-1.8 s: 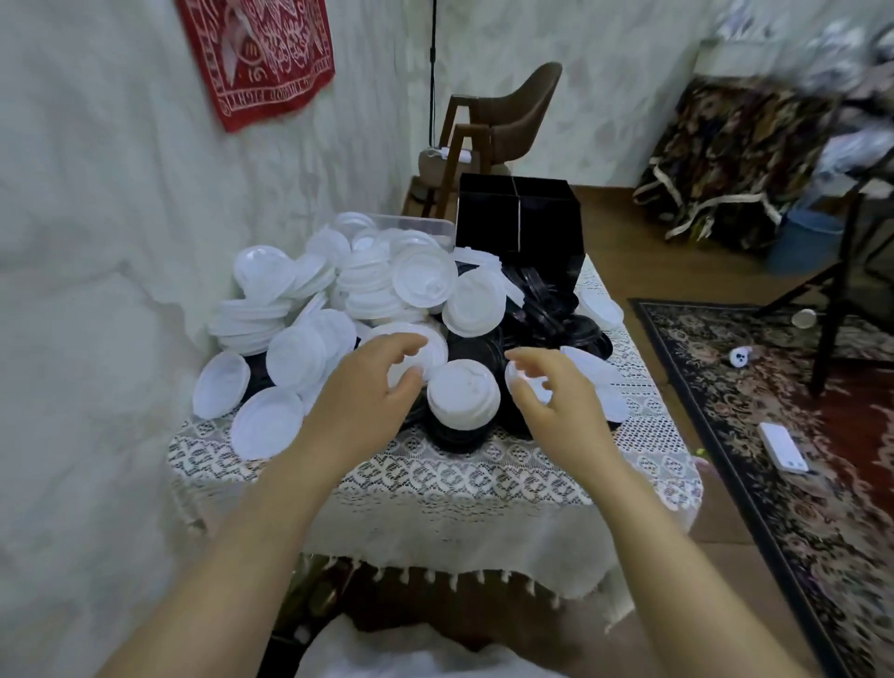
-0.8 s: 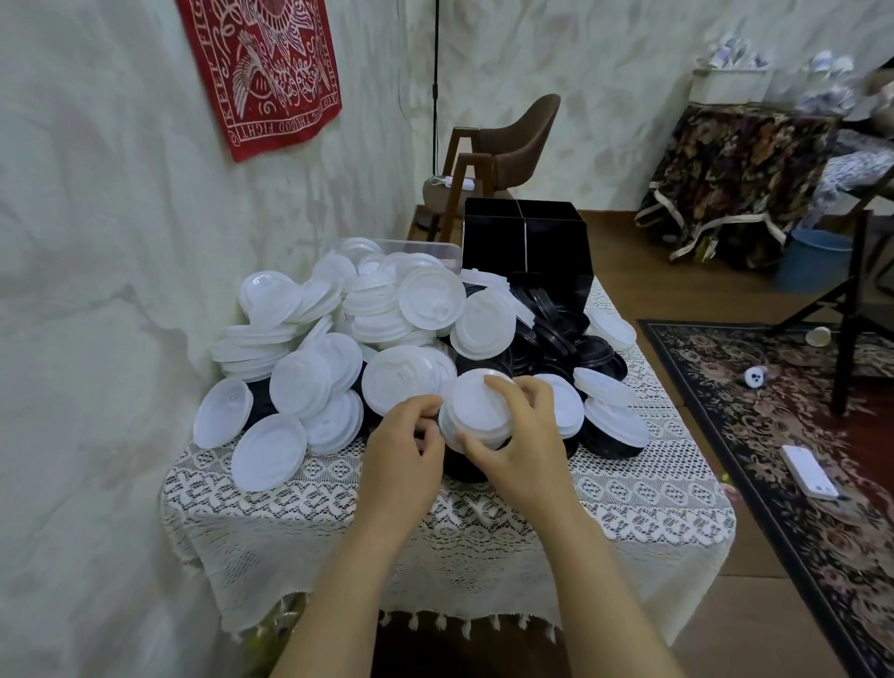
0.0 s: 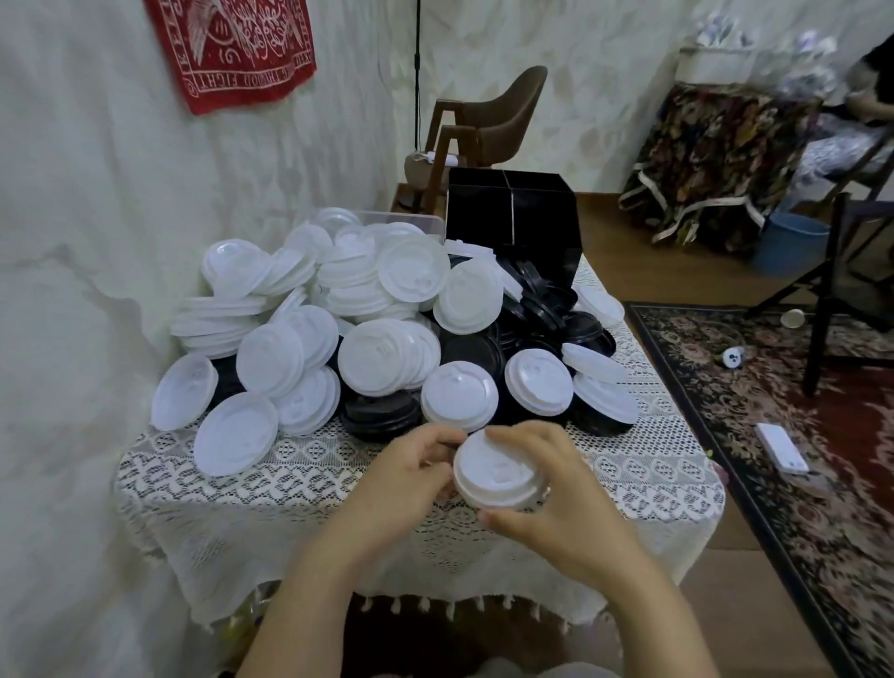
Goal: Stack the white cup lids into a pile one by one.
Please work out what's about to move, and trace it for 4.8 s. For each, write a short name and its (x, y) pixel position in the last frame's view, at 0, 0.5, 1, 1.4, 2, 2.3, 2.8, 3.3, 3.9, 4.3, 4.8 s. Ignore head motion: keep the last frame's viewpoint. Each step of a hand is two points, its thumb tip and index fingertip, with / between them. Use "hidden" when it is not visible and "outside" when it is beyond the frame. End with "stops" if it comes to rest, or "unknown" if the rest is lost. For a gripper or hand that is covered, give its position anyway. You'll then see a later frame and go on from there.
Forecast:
white cup lid: (497, 468) (481, 478) (466, 477) (461, 483) (461, 483) (461, 483) (461, 483) (461, 483) hidden hidden hidden
white cup lid: (460, 396) (460, 396) (460, 396) (447, 397) (447, 392) (490, 426) (465, 469) (462, 438) (466, 475) stops
left hand: (447, 463)/(473, 439) (451, 476)/(460, 426) (470, 493)/(456, 418) (472, 500)/(467, 436) (470, 501)/(461, 451) (470, 497)/(458, 419) (425, 426)/(433, 407) (458, 459)/(444, 396) (447, 506)/(447, 423) (448, 498)/(452, 427) (474, 510)/(457, 417)
right hand: (472, 515)/(482, 428) (448, 522)/(486, 453) (448, 523)/(470, 441) (429, 412)/(452, 353) (430, 406)/(449, 346) (471, 445)/(492, 380) (473, 513)/(467, 413) (442, 484)/(481, 385) (452, 506)/(461, 423) (458, 504)/(462, 425) (464, 506)/(462, 442)

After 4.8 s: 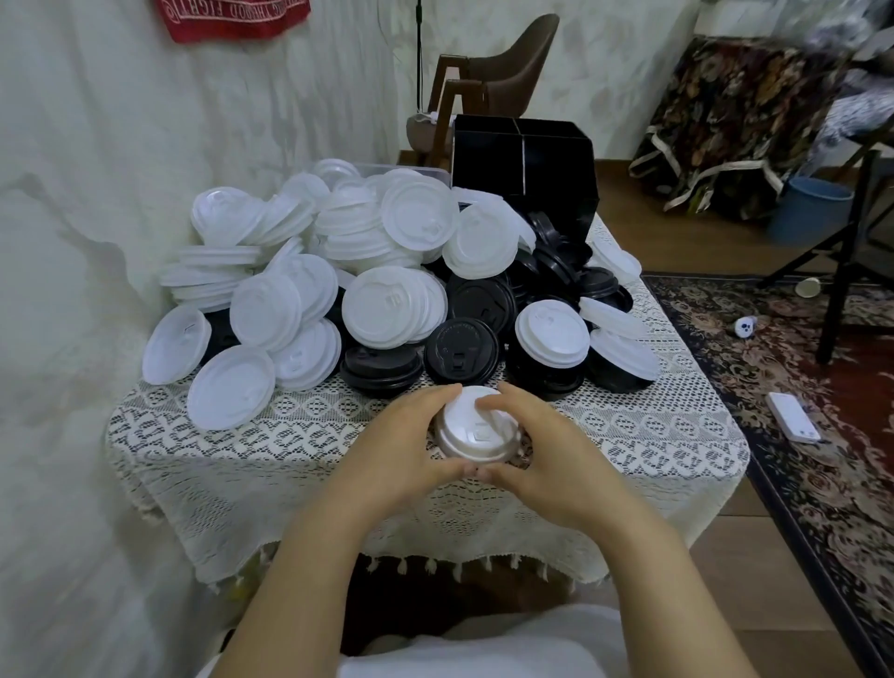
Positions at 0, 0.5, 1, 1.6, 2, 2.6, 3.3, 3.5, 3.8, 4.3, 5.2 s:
white cup lid: (552, 333) (548, 330) (527, 364) (480, 420) (499, 395) (477, 421) stops
white cup lid: (624, 354) (624, 354) (624, 354) (624, 354) (624, 354) (624, 354) (624, 354) (624, 354) (627, 351) (626, 352) (506, 377)
left hand: (483, 466)/(464, 371) (480, 464)/(461, 369) (480, 468)/(462, 373) (481, 467)/(467, 392) (486, 471)/(459, 372) (478, 467)/(459, 364) (492, 458)/(467, 369) stops
right hand: (472, 462)/(470, 397) (520, 339)/(572, 296) (506, 396)/(526, 323) (501, 451)/(466, 390) (491, 438)/(487, 372) (479, 461)/(458, 394) (475, 461)/(463, 388) (519, 397)/(518, 360) (600, 353)/(640, 336) (604, 352)/(633, 344) (503, 419)/(512, 370)

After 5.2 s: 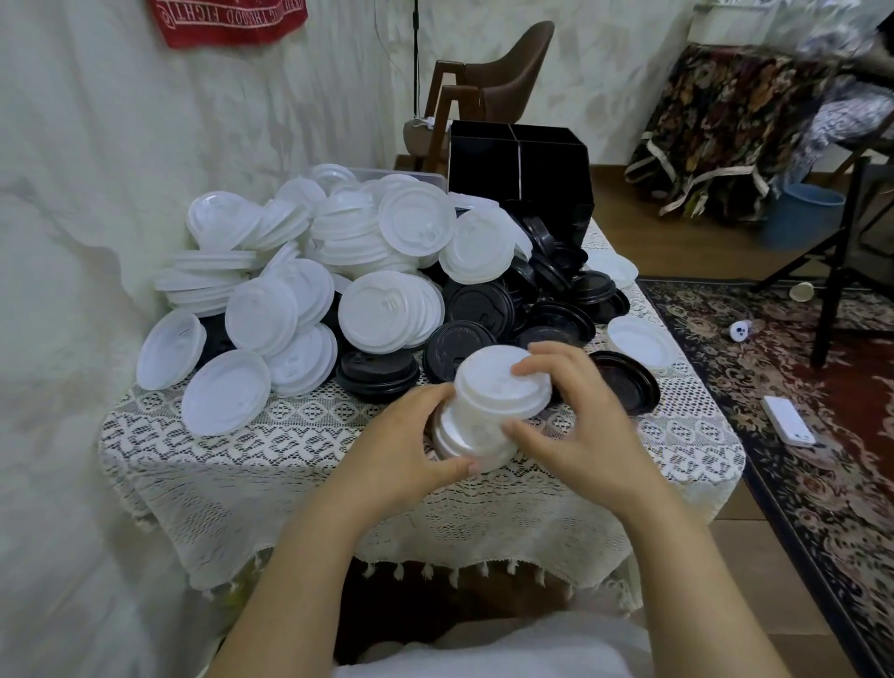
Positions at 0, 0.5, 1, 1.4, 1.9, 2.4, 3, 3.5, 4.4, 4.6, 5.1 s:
white cup lid: (503, 382) (482, 397) (483, 411) (478, 420) (475, 423) (473, 425) (473, 425) (473, 425) hidden hidden hidden
white cup lid: (374, 312) (374, 312) (374, 312) (374, 312) (374, 312) (374, 312) (377, 308) (442, 345) (470, 415) (470, 415) (468, 422)
left hand: (488, 462)/(469, 373) (486, 464)/(469, 378) (487, 466)/(452, 362) (478, 471)/(459, 372) (478, 465)/(460, 376) (392, 333)/(396, 313) (413, 330)/(357, 281) (463, 383)/(430, 295) (469, 457)/(483, 368) (453, 453)/(475, 368) (466, 455)/(466, 370)
right hand: (500, 424)/(509, 375) (496, 443)/(470, 379) (486, 459)/(472, 391) (477, 465)/(461, 399) (472, 471)/(460, 402) (476, 472)/(459, 399) (473, 467)/(456, 396) (474, 469)/(465, 395) (476, 463)/(480, 369) (471, 468)/(481, 383) (465, 473)/(479, 370)

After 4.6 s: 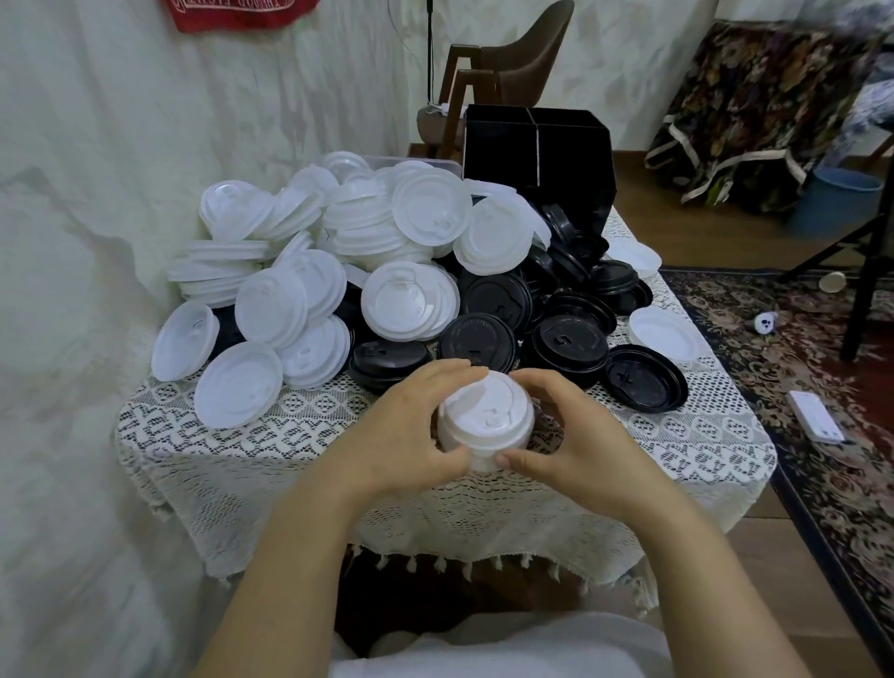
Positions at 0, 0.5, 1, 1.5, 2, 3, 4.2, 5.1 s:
white cup lid: (400, 301) (400, 301) (400, 301) (408, 296) (411, 295) (504, 326) (487, 401) (483, 414)
left hand: (468, 448)/(492, 361) (481, 451)/(482, 363) (410, 317)/(388, 271) (432, 317)/(383, 260) (433, 328)/(387, 275) (469, 351)/(454, 289) (459, 437)/(467, 346) (468, 445)/(470, 369)
right hand: (487, 464)/(498, 377) (480, 470)/(495, 364) (485, 468)/(486, 373) (483, 462)/(484, 371) (483, 462)/(484, 369) (538, 354)/(537, 299) (481, 462)/(486, 358) (475, 468)/(484, 371)

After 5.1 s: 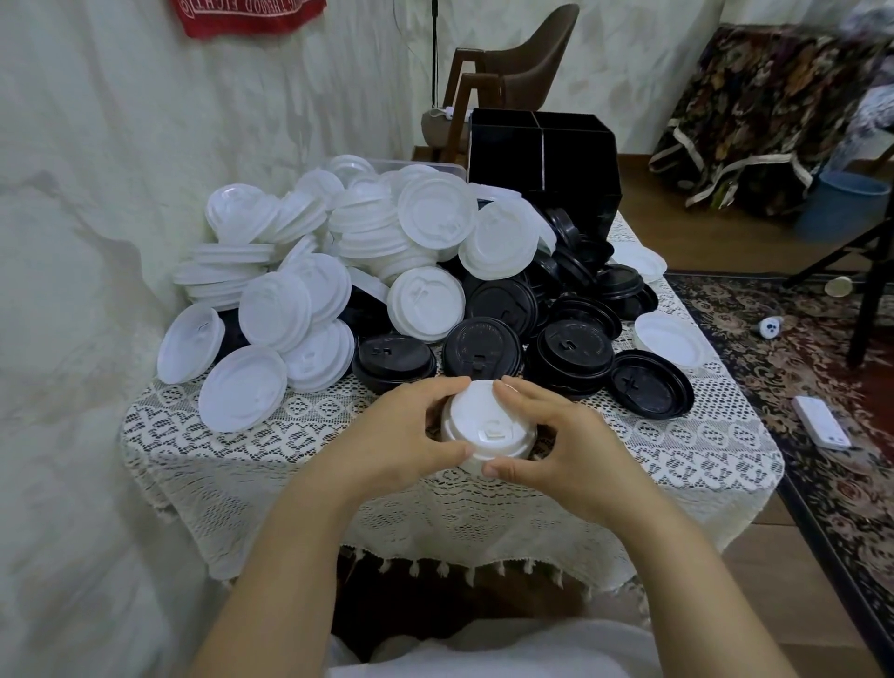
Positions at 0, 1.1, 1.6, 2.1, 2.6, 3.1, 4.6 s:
white cup lid: (425, 303) (433, 298) (430, 283) (446, 263) (497, 333) (519, 360) (489, 418)
left hand: (472, 450)/(474, 374) (429, 314)/(415, 275) (425, 303)/(426, 301) (423, 297)/(427, 301) (479, 348)/(511, 334) (462, 391)/(463, 321) (466, 455)/(471, 372)
right hand: (480, 474)/(489, 376) (478, 473)/(487, 376) (477, 472)/(485, 374) (502, 408)/(524, 318) (482, 384)/(528, 295) (504, 407)/(536, 317) (491, 474)/(493, 373)

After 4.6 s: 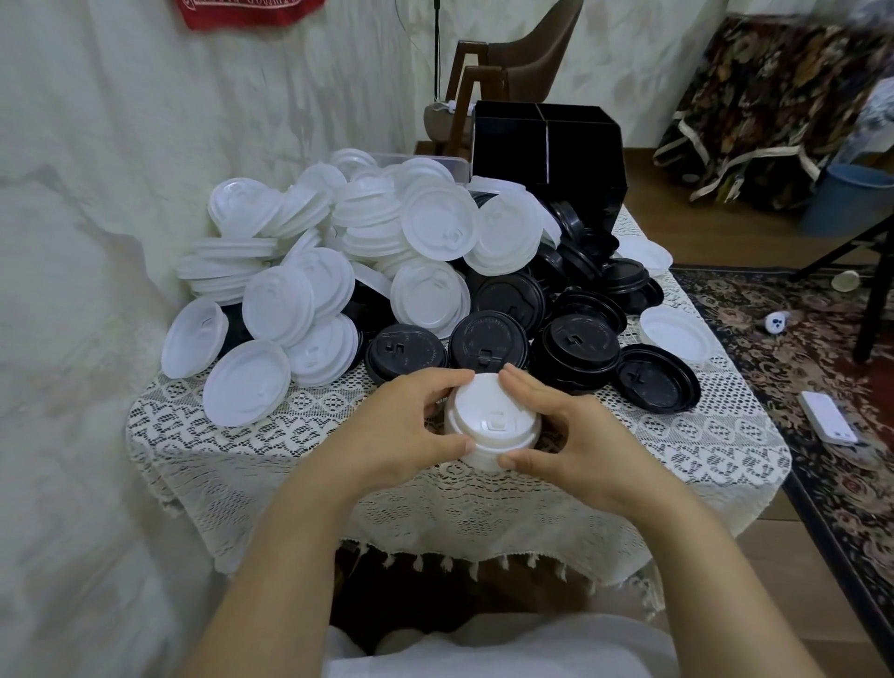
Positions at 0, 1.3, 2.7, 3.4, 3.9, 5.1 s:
white cup lid: (427, 295) (424, 280) (464, 385) (531, 370) (497, 403) (490, 410)
left hand: (471, 449)/(475, 366) (416, 313)/(442, 294) (478, 316)/(493, 307) (447, 349)/(459, 326) (472, 434)/(481, 359) (435, 359)/(452, 338)
right hand: (496, 469)/(498, 367) (491, 468)/(494, 371) (463, 448)/(488, 320) (498, 432)/(534, 323) (480, 465)/(482, 369) (483, 455)/(483, 374)

